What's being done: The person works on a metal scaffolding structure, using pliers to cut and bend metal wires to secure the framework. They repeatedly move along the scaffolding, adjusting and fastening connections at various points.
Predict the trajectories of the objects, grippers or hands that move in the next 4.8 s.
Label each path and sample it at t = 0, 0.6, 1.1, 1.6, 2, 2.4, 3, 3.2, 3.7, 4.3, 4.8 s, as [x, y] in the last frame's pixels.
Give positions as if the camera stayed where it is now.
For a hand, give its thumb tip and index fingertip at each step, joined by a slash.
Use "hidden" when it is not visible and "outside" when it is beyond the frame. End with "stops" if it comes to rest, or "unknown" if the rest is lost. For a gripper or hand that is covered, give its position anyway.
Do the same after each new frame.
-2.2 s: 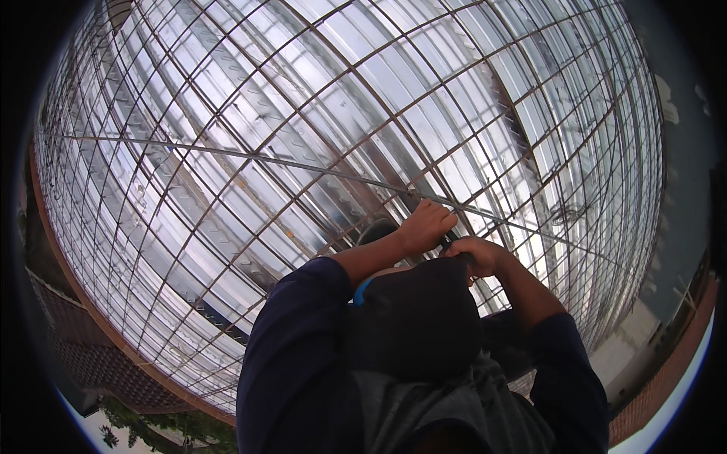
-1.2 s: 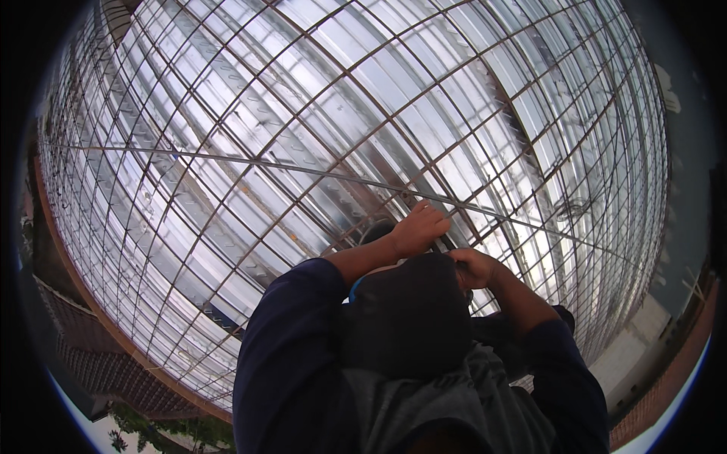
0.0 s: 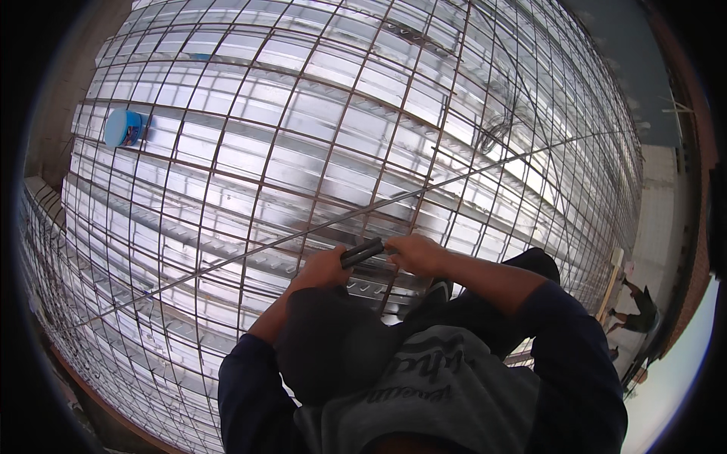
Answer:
black-handled pliers: [352, 258] [347, 227] [284, 94] [280, 138] [310, 137] [290, 142] [317, 135] [326, 135] [396, 166] [384, 194] [376, 190]
single strand of tie wire: hidden [420, 216] [421, 189] [443, 150] [444, 167] [447, 154] hidden hidden hidden hidden hidden
left hand: [348, 270]/[344, 257] [368, 246]/[350, 215] [299, 95]/[254, 74] [294, 106]/[298, 110] [343, 116]/[339, 116] [318, 120]/[315, 122] [342, 128]/[336, 132] [352, 125]/[348, 134] [420, 171]/[413, 174] [404, 205]/[394, 208] [393, 204]/[385, 207]
right hand: [388, 260]/[388, 246] [425, 242]/[428, 241] [449, 204]/[444, 201] [478, 165]/[474, 163] [473, 179]/[471, 175] [469, 171]/[469, 167] [467, 151]/[464, 145] [464, 149]/[461, 144] [444, 178]/[435, 164] [430, 213]/[417, 208] [422, 214]/[417, 211]

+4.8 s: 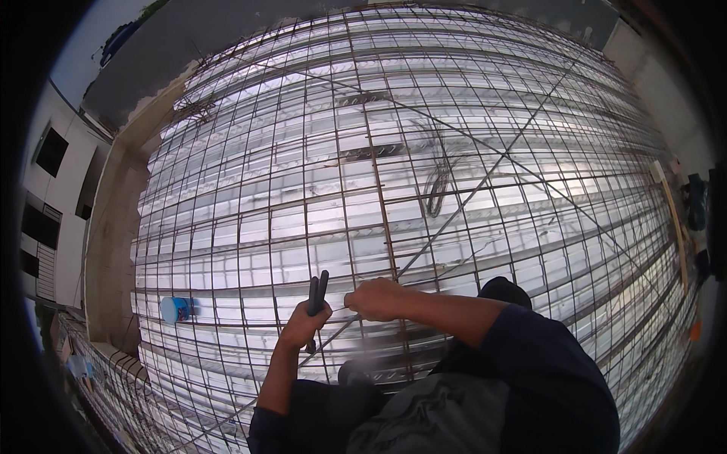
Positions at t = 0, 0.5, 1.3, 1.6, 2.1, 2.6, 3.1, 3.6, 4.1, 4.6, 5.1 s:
black-handled pliers: [315, 309] [288, 306] [283, 393] outside hidden hidden outside outside [256, 357] hidden hidden
single strand of tie wire: hidden hidden hidden hidden [596, 239] [617, 245] [635, 251] [652, 257] [563, 169] hidden hidden
left hand: [330, 313]/[330, 316] [301, 298]/[302, 296] [290, 415]/[280, 403] outside unknown
right hand: [356, 310]/[357, 308] [377, 290]/[371, 289] [593, 345]/[598, 348] [643, 358]/[641, 360] [628, 243]/[614, 248] [644, 305]/[639, 311] [661, 315]/[655, 323] [662, 271]/[653, 306] [577, 183]/[588, 209] [439, 199]/[461, 209] [423, 212]/[441, 215]

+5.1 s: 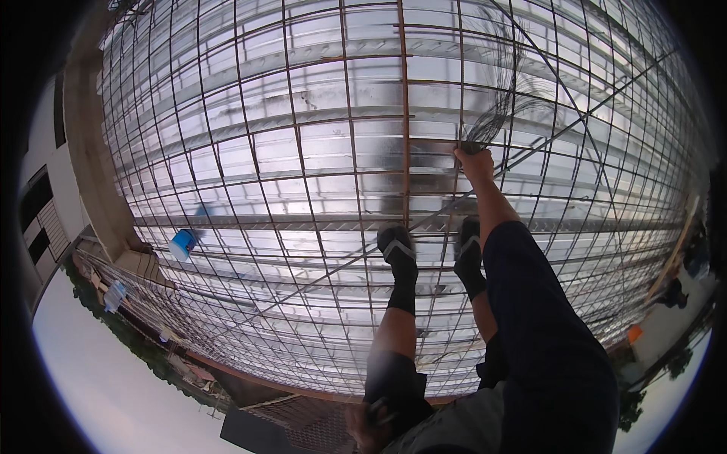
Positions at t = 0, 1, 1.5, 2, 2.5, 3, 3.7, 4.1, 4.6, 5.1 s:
black-handled pliers: hidden [389, 428] [402, 434] [383, 434] [352, 434] [311, 435] hidden hidden hidden hidden
bundle of tie wire: [493, 116] [596, 301] [553, 354] [368, 441] [331, 404] [233, 409] [326, 452] [321, 448] [350, 427] [369, 408]
left hand: [373, 413]/[371, 405] [395, 453]/[385, 446] [404, 451]/[401, 447] [382, 447]/[384, 443] [344, 445]/[350, 441] [305, 446]/[311, 444] [243, 426]/[243, 417] [238, 429]/[239, 423] outside/[251, 452] [228, 435]/[225, 426]
right hand: [455, 153]/[476, 156] [616, 342]/[622, 332] [574, 396]/[587, 386] outside [387, 447]/outside [270, 441]/[276, 442] outside outside [353, 438]/[359, 438] [357, 422]/[368, 419]

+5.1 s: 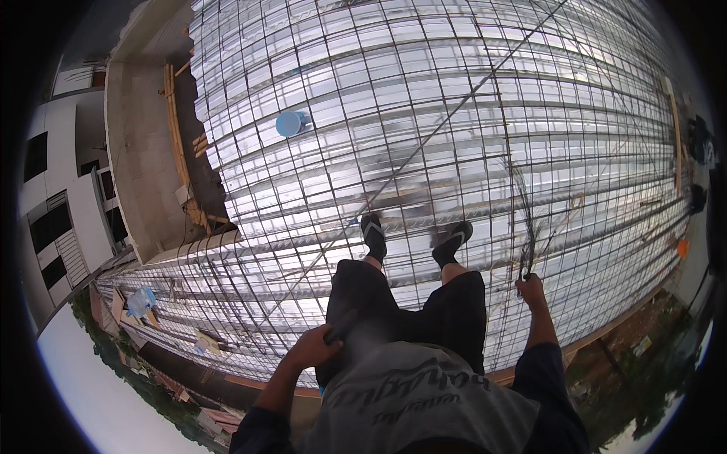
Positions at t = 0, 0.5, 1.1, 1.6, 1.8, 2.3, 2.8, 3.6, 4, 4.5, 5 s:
black-handled pliers: hidden [410, 200] [435, 194] stops
bundle of tie wire: [528, 238] [517, 182] [498, 174] [492, 171] stops
single strand of tie wire: hidden hidden hidden [401, 159] [401, 173] [393, 176] stops
left hand: [340, 347]/[333, 335] [417, 205]/[406, 199] [436, 189]/[429, 181] [397, 159]/[397, 158] [395, 168]/[395, 167] [381, 169]/[380, 169] [389, 155]/[384, 148] [381, 163]/[376, 160] [382, 171]/[379, 172] [382, 176]/[379, 176] [386, 178]/[385, 179]
right hand: [518, 282]/[526, 278] [505, 211]/[512, 210] [496, 187]/[509, 187] [407, 161]/[409, 162] [410, 177]/[408, 177] [407, 184]/[405, 183] [406, 186]/[405, 184] [398, 182]/[398, 182] [398, 181]/[399, 182] [394, 182]/[392, 185] [386, 177]/[390, 183]

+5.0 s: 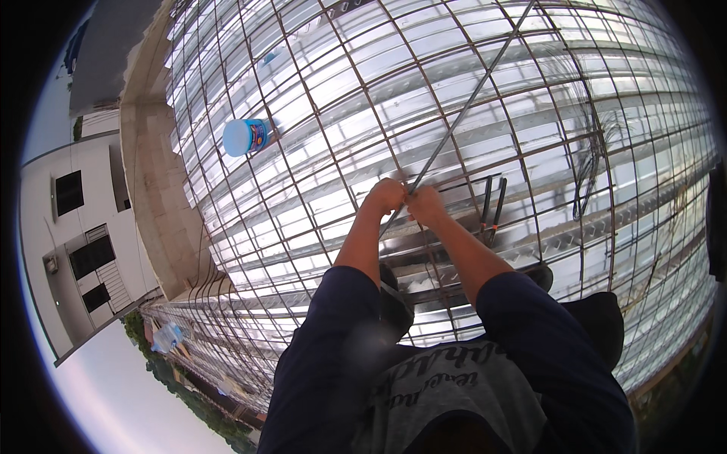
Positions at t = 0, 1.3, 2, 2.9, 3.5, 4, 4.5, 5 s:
black-handled pliers: [491, 216] [491, 216] [491, 216] [486, 234] [459, 221] [426, 193] [415, 200] [426, 230]
single strand of tie wire: [407, 195] [406, 193] [387, 193] [395, 190] [394, 130] [401, 123] [415, 130] hidden
left hand: [401, 199]/[401, 201] [396, 200]/[390, 204] [380, 199]/[384, 200] [386, 176]/[390, 184] [400, 171]/[401, 181] [403, 170]/[404, 180] [411, 184]/[409, 186] [443, 232]/[446, 205]
right hand: [402, 199]/[411, 208] [407, 204]/[410, 197] [391, 201]/[394, 193] [509, 230]/[507, 226] [497, 225]/[479, 212] [448, 208]/[453, 184] [436, 211]/[440, 189] [440, 235]/[452, 242]

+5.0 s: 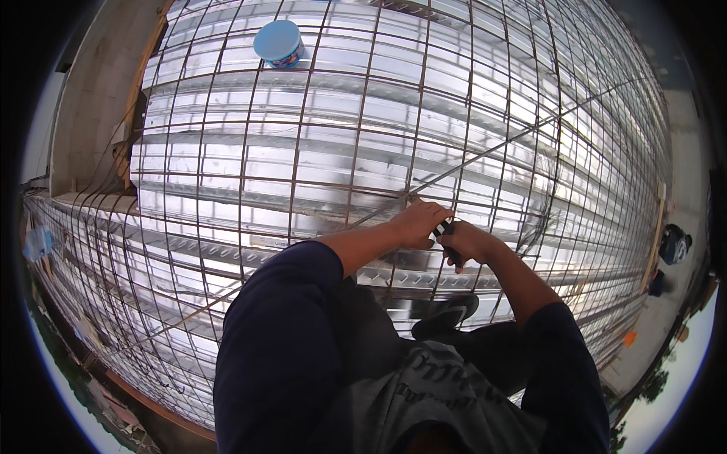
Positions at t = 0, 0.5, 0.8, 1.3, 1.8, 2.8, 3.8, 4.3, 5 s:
black-handled pliers: [440, 230] [453, 205] [444, 196] [441, 221] [451, 195] [447, 210] [444, 223] [454, 201] [445, 191]
left hand: [433, 238]/[449, 218] [455, 227]/[457, 214] [426, 190]/[431, 172] [445, 240]/[451, 224] [457, 211]/[462, 203] [450, 228]/[454, 213] [450, 238]/[457, 228] [456, 218]/[464, 208] [457, 213]/[458, 191]
right hand: [440, 239]/[444, 249] [456, 227]/[467, 208] [468, 206]/[472, 208] [443, 246]/[448, 254] [475, 202]/[474, 198] [452, 234]/[464, 216] [457, 251]/[460, 252] [475, 209]/[476, 207] [462, 209]/[470, 192]

